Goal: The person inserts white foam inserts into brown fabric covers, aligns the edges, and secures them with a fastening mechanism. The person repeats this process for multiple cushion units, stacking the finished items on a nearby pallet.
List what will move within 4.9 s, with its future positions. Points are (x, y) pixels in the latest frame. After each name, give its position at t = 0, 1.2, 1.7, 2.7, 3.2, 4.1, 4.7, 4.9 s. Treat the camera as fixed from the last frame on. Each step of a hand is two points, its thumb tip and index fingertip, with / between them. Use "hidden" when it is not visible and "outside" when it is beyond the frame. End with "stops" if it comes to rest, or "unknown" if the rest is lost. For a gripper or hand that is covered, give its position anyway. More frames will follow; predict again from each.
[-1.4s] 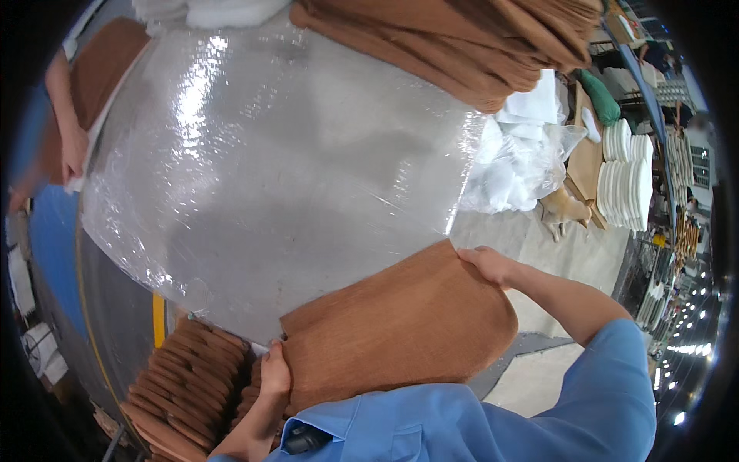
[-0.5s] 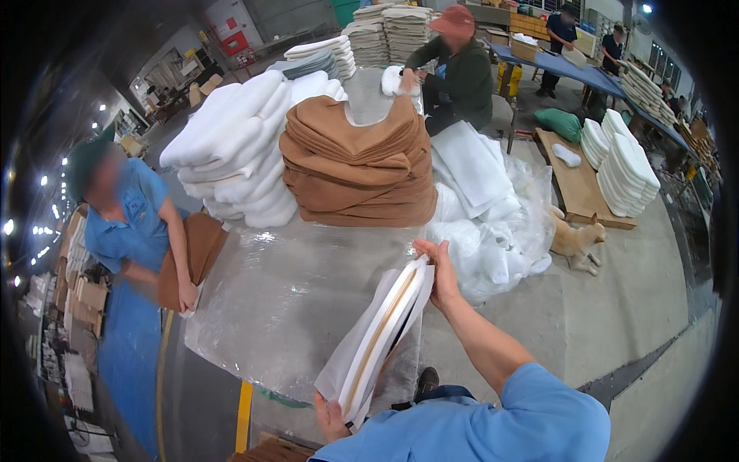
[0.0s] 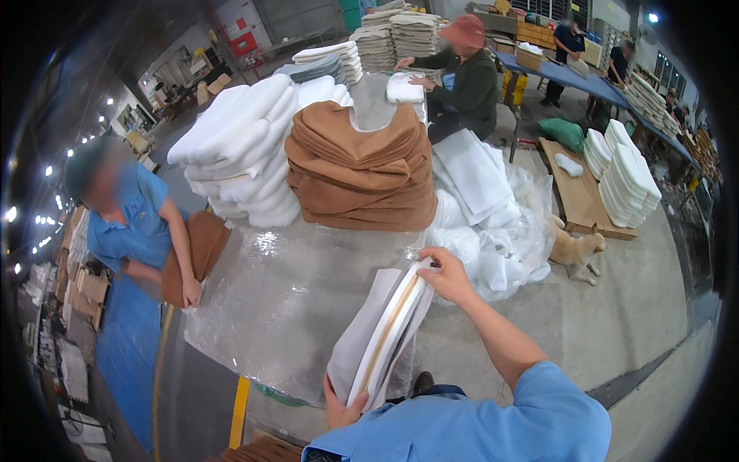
brown-covered foam cushion: (382, 336) (384, 318) (384, 324) (388, 319) (389, 320) (386, 321) stops
left hand: (367, 395)/(328, 370) (379, 350)/(362, 327) (376, 349)/(360, 328) (376, 349)/(361, 326) (374, 349)/(360, 325) (337, 326)/(331, 308) (237, 389)/(237, 388) (247, 368)/(246, 364)
right hand: (420, 271)/(421, 255) (386, 253)/(390, 245) (303, 243)/(302, 242) (357, 214)/(362, 213) (361, 242)/(368, 238) (344, 299)/(333, 308) (337, 316)/(333, 300) (332, 329)/(328, 314)

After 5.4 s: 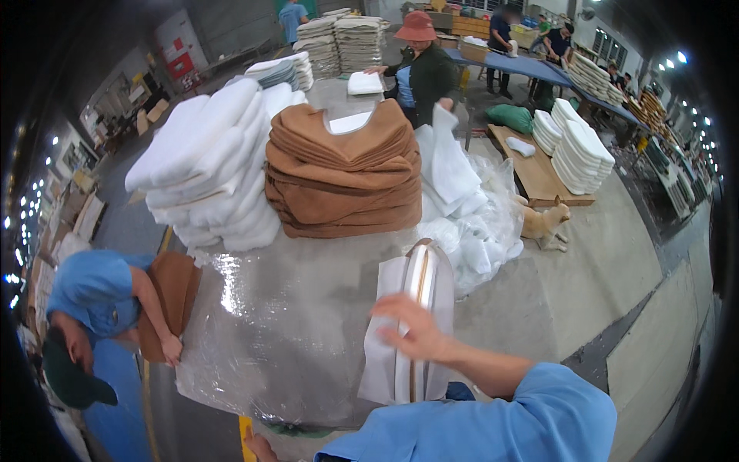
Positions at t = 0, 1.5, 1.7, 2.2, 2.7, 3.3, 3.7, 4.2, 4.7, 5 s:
brown-covered foam cushion: (411, 323) (406, 339) (409, 336) (421, 330) (417, 325) (411, 323) stops
left hand: (255, 426)/(245, 422) (419, 250)/(420, 238) (423, 246)/(426, 244) (415, 251)/(425, 258) (406, 259)/(414, 266) (397, 261)/(404, 265) (401, 262)/(407, 267) (397, 260)/(403, 263) stops
right hand: (380, 331)/(377, 306) (424, 257)/(419, 266) (422, 258)/(420, 269) (418, 272)/(427, 279) (410, 288)/(420, 292) (404, 243)/(399, 255) (402, 249)/(400, 254) (411, 234)/(390, 256) (409, 236)/(394, 250) (404, 246)/(395, 243)

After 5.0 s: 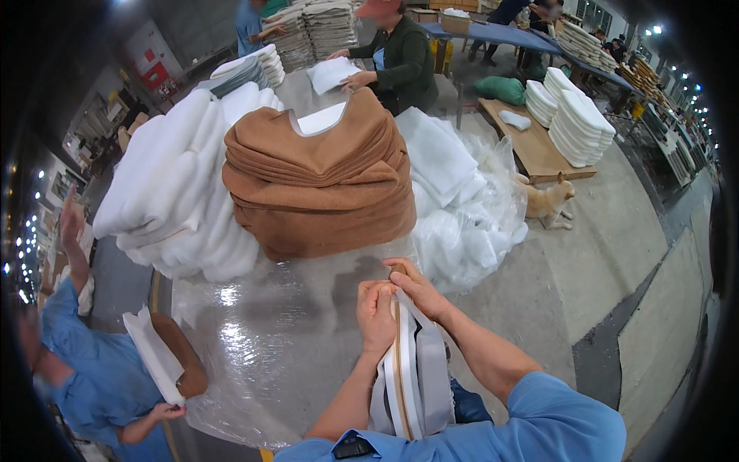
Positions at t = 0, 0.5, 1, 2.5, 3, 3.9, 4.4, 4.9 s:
brown-covered foam cushion: (408, 364) (408, 369) (405, 356) (391, 363) (353, 358) (367, 370) (367, 381) (374, 373)
left hand: (386, 287)/(394, 289) (386, 283)/(396, 284) (389, 278)/(394, 277) (285, 388)/(289, 369) (263, 309)/(274, 302) (382, 413)/(366, 382) (309, 338)/(289, 324) (296, 322)/(302, 314)
right hand: (394, 272)/(384, 265) (395, 309)/(408, 310) (395, 256)/(384, 262) (483, 331)/(473, 330) (418, 392)/(407, 386) (391, 390)/(387, 375) (403, 395)/(394, 387) (320, 318)/(304, 303)

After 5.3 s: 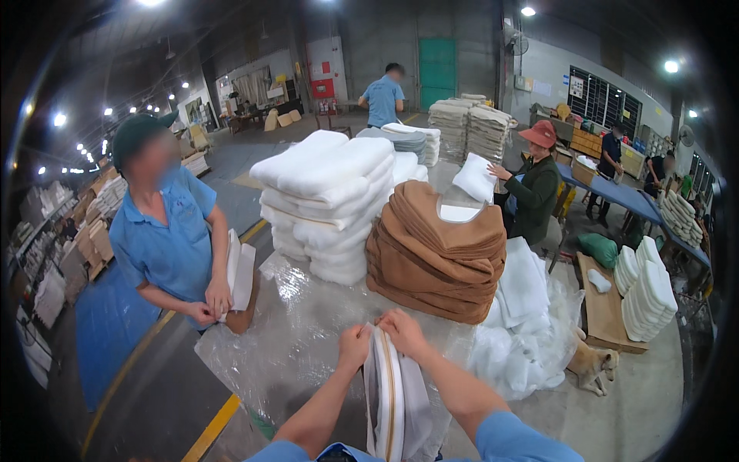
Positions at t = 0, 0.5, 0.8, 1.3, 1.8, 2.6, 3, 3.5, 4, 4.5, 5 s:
brown-covered foam cushion: (395, 390) (397, 390) (395, 393) (394, 397) (396, 392) (408, 380) (408, 378) (405, 381) (405, 377) (410, 381) (407, 371)
left hand: (368, 328)/(367, 330) (378, 324)/(374, 328) (388, 285)/(389, 291) (439, 312)/(436, 323) (387, 308)/(407, 315) (398, 303)/(403, 297) (401, 302)/(405, 297) (401, 298)/(401, 298) (444, 278)/(451, 291) (463, 307)/(467, 318) (402, 287)/(418, 295)
right hand: (381, 326)/(381, 324) (379, 323)/(377, 320) (382, 325)/(379, 323) (390, 336)/(385, 334) (396, 335)/(391, 334) (412, 288)/(396, 288) (408, 299)/(407, 287) (403, 324)/(399, 317) (396, 323)/(396, 322) (410, 335)/(407, 335) (410, 335)/(410, 334)

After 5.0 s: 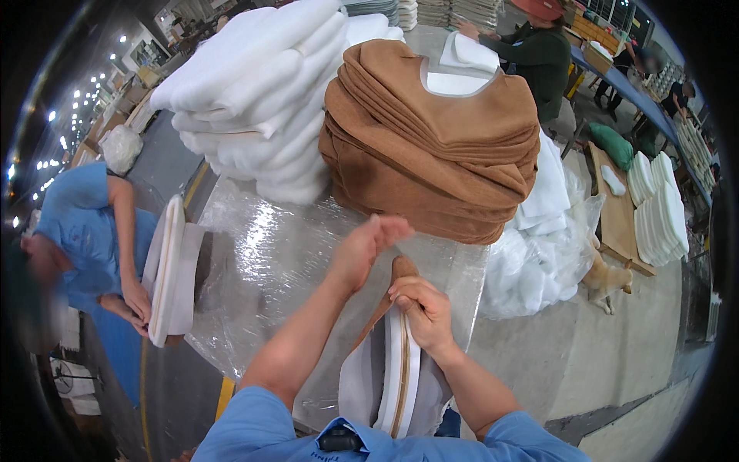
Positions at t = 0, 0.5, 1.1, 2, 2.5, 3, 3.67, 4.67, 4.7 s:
brown-covered foam cushion: (395, 358) (403, 353) (409, 370) (395, 366) (418, 397) (387, 408) (397, 427) (401, 413) (401, 412)
left hand: (377, 216)/(405, 223) (411, 263)/(427, 257) (373, 382)/(388, 372) (334, 419)/(334, 391) (333, 397)/(340, 388) (278, 395)/(312, 395) (320, 399)/(329, 403) (371, 386)/(361, 386) (371, 385)/(362, 386)
right hand: (396, 298)/(396, 296) (412, 298)/(409, 297) (428, 276)/(428, 270) (470, 270)/(467, 263) (497, 342)/(497, 340) (513, 369)/(490, 374) (462, 392)/(468, 392) (454, 365)/(449, 365) (454, 364)/(449, 365)

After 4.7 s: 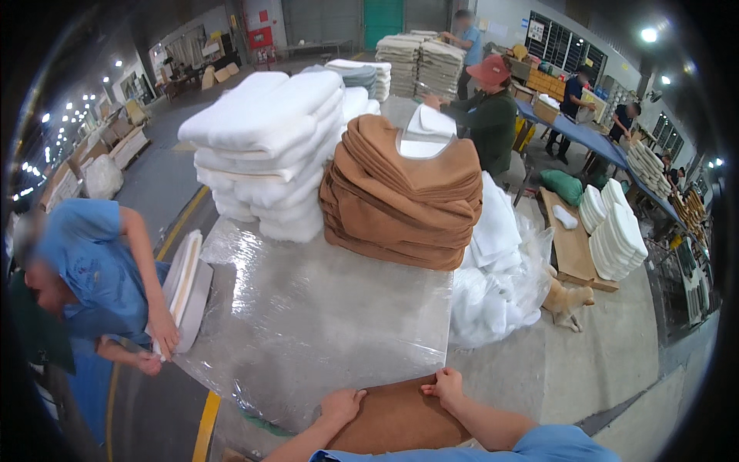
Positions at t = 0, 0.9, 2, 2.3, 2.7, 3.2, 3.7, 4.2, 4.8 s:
brown-covered foam cushion: (396, 417) (395, 418) (395, 415) (395, 418) (393, 413) (382, 415) (418, 371) (414, 384) (399, 415)
left hand: (366, 392)/(355, 398) (371, 419)/(375, 405) (366, 391)/(356, 394) (365, 388)/(355, 392) (367, 414)/(371, 410) (304, 410)/(315, 405) (352, 363)/(340, 353) (387, 347)/(385, 345) (384, 383)/(381, 380)
right hand: (437, 368)/(432, 370) (411, 411)/(412, 397) (434, 367)/(429, 369) (432, 367)/(428, 373) (410, 412)/(403, 401) (427, 440)/(416, 414) (433, 378)/(444, 349) (438, 422)/(439, 400) (435, 371)/(433, 350)

